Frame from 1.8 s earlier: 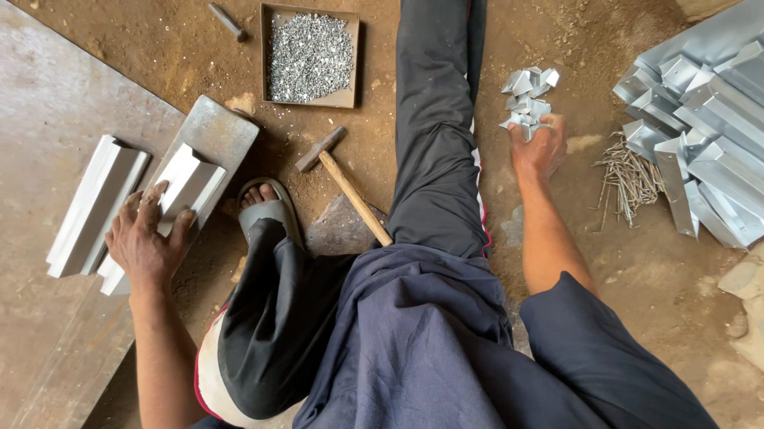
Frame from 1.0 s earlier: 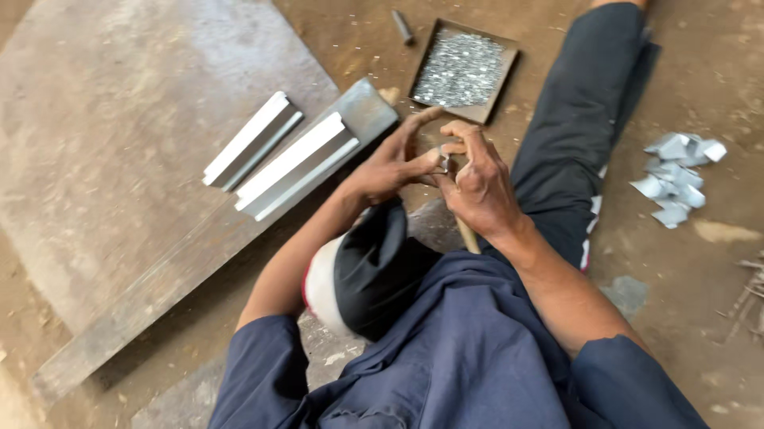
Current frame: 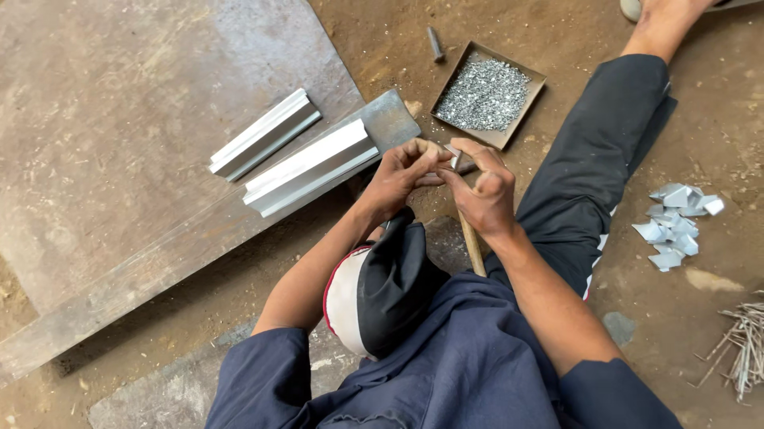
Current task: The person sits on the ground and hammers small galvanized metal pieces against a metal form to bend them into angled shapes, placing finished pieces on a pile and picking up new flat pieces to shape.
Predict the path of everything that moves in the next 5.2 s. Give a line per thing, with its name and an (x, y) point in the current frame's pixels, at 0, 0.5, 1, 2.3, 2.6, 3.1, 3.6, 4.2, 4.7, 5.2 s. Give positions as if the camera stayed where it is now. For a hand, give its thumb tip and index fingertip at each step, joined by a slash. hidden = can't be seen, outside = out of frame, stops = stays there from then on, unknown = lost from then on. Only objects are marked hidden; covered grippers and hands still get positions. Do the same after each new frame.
long folded galvanized metal channel: (310, 168) (310, 168) (347, 153) (347, 151) (340, 148) (348, 142) (342, 129) (349, 141) stops
wooden-handled hammer: (467, 229) (467, 229) (467, 229) (467, 229) (467, 229) (467, 229) (467, 229) (467, 229) (459, 145) (438, 131)
small bent galvanized metal piece: (455, 157) (426, 155) (424, 119) hidden hidden hidden hidden hidden hidden hidden
left hand: (436, 156)/(441, 148) (427, 167)/(424, 165) (383, 156)/(366, 129) (402, 131)/(411, 113) (396, 121)/(399, 113) (406, 85)/(414, 95) (394, 65)/(406, 88) (405, 81)/(413, 105) (406, 77)/(416, 103) (407, 76)/(418, 89)
right hand: (444, 173)/(455, 145) (431, 170)/(431, 143) (422, 135)/(418, 112) (501, 113)/(497, 116) (506, 98)/(503, 108) (463, 125)/(461, 123) (409, 114)/(406, 109) (463, 207)/(482, 206) (460, 168)/(463, 189) (442, 149)/(451, 165)

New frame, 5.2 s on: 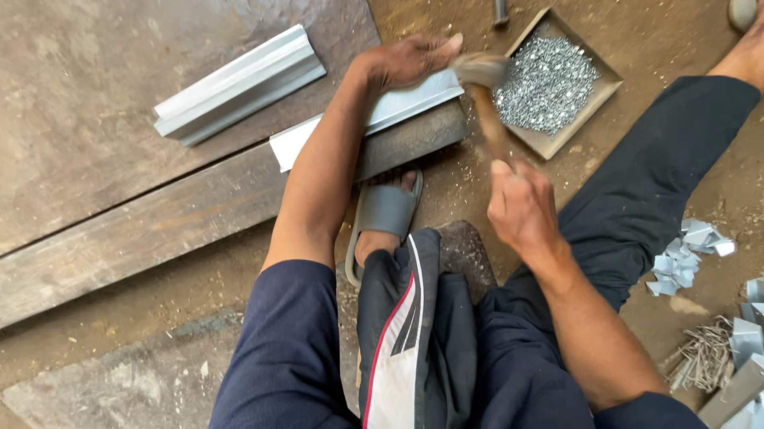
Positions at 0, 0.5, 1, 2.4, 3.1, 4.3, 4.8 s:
long folded galvanized metal channel: (366, 117) (364, 113) (365, 113) (385, 157) (387, 159) (386, 160) (389, 177)
wooden-handled hammer: (495, 135) (593, 147) (701, 270) (510, 165) (501, 213) stops
left hand: (464, 42)/(461, 53) (466, 34)/(462, 70) (466, 35)/(461, 72) (425, 154)/(453, 127) (428, 155)/(456, 128) (434, 156)/(458, 130) (436, 182)/(464, 158)
right hand: (502, 165)/(504, 182) (545, 190)/(528, 195) (583, 200)/(558, 203) (514, 172)/(515, 202) (545, 97)/(536, 117) (482, 125)/(480, 120) (459, 128)/(457, 122)

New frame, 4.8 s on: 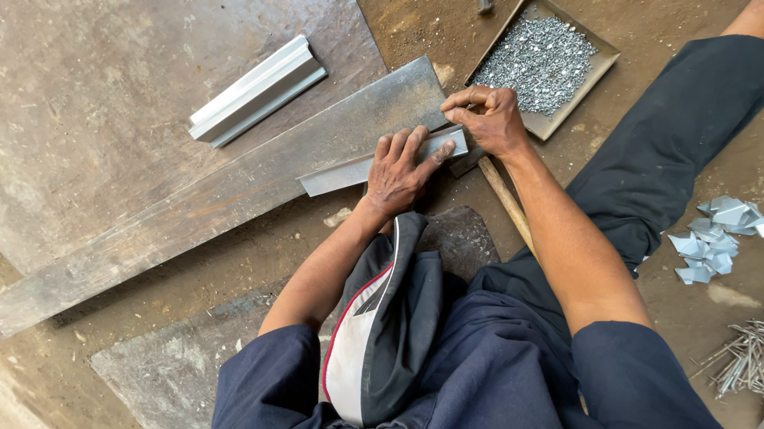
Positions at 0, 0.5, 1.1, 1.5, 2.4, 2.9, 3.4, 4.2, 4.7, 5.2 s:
long folded galvanized metal channel: (382, 162) (375, 144) (376, 141) (379, 139) (379, 140) (381, 142) (382, 141) (411, 114) (319, 147) (323, 148)
wooden-handled hammer: (503, 194) (503, 194) (503, 194) (509, 196) (491, 150) (548, 188) (538, 159) (513, 176) stops
left hand: (429, 165)/(452, 140) (423, 138)/(440, 110) (443, 133)/(451, 78) (442, 131)/(452, 84) (445, 128)/(456, 79) (447, 129)/(454, 81) (445, 125)/(454, 79) (433, 116)/(409, 65) (279, 204)/(237, 208) (365, 151)/(345, 124)
right hand: (450, 113)/(448, 107) (451, 110)/(451, 95) (447, 105)/(458, 76) (489, 206)/(517, 198) (501, 179)/(503, 192) (502, 193)/(501, 203) (513, 197)/(520, 205) (451, 195)/(483, 148) (398, 136)/(387, 131) (586, 181)/(593, 168)

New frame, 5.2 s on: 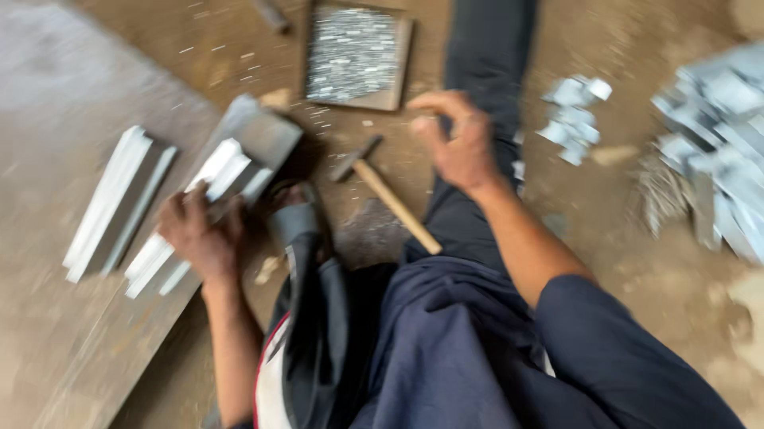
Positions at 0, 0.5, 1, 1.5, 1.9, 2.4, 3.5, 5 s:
small bent galvanized metal piece: (573, 154) (573, 154) (439, 170) (333, 202) (334, 189) (328, 190) (318, 189) (329, 146)
left hand: (239, 200)/(202, 187) (237, 198)/(207, 185) (308, 198)/(300, 174) (329, 198)/(316, 158) (336, 199)/(319, 143) (345, 194)/(327, 140) (340, 191)/(312, 130) (263, 192)/(227, 170)
right hand: (425, 127)/(424, 113) (573, 162)/(578, 155) (456, 189)/(458, 186) (331, 223)/(319, 187) (338, 199)/(328, 182) (339, 201)/(328, 186) (334, 207)/(324, 179) (334, 163)/(323, 136)

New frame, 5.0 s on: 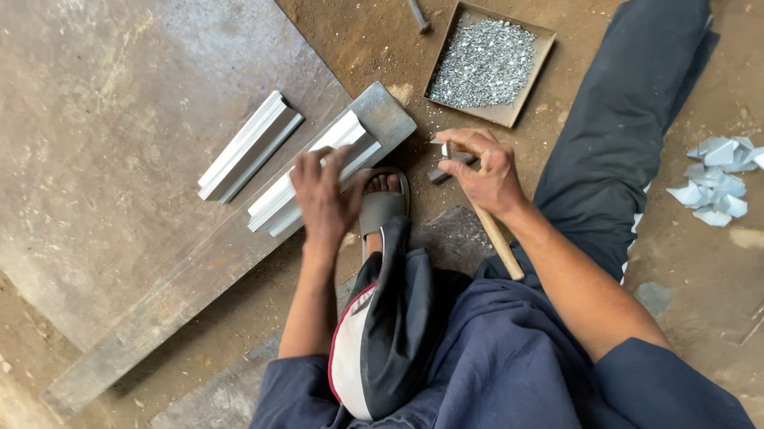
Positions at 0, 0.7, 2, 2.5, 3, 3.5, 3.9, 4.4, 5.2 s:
long folded galvanized metal channel: (313, 174) (339, 154) (337, 144) (340, 139) (335, 141) (327, 132) (329, 129) (328, 125) (332, 131)
wooden-handled hammer: (483, 217) (483, 217) (454, 118) (475, 204) (473, 202) (473, 202) (473, 202) (473, 202) (481, 189)
left hand: (372, 175)/(349, 147) (384, 143)/(364, 121) (392, 108)/(387, 76) (397, 109)/(402, 78) (394, 108)/(399, 83) (385, 64)/(391, 51) (380, 56)/(397, 73) (378, 52)/(395, 71) (389, 58)/(404, 79)
right hand: (443, 165)/(442, 137) (405, 125)/(394, 102) (454, 133)/(463, 146) (465, 196)/(472, 184) (495, 78)/(498, 87) (460, 107)/(455, 102) (409, 107)/(406, 102) (398, 97)/(403, 81) (475, 206)/(477, 220)

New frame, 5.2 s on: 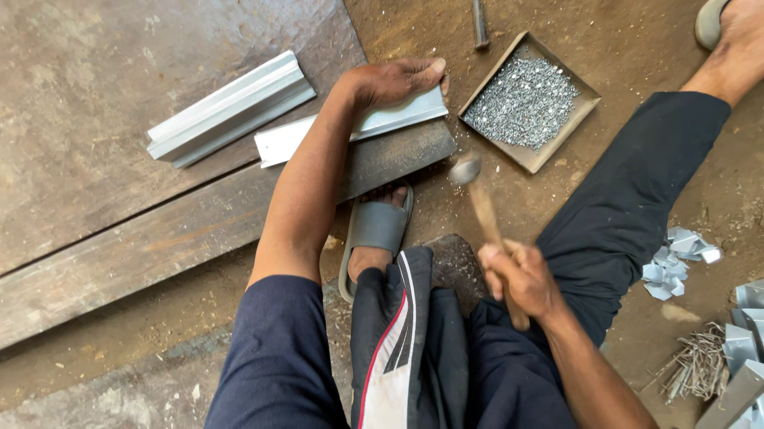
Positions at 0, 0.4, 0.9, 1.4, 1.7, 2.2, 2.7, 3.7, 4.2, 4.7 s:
long folded galvanized metal channel: (351, 124) (352, 126) (350, 127) (351, 121) (349, 121) (376, 191) (383, 186) (384, 185) (390, 203) (385, 185)
wooden-handled hammer: (491, 230) (478, 148) (483, 153) (634, 287) (549, 163) (490, 253) stops
left hand: (445, 68)/(443, 93) (448, 70)/(442, 61) (446, 64)/(445, 70) (445, 56)/(445, 81) (435, 89)/(446, 72) (429, 176)/(452, 145) (417, 185)/(446, 154) (423, 178)/(447, 152) (434, 203)/(460, 182) (427, 181)/(448, 157)
right hand: (485, 247)/(481, 260) (486, 189)/(487, 215) (500, 191)/(488, 227) (540, 256)/(527, 239) (544, 207)/(525, 241) (482, 213)/(489, 192) (457, 172)/(453, 143) (504, 141)/(503, 137) (454, 149)/(453, 145) (454, 145)/(453, 131)

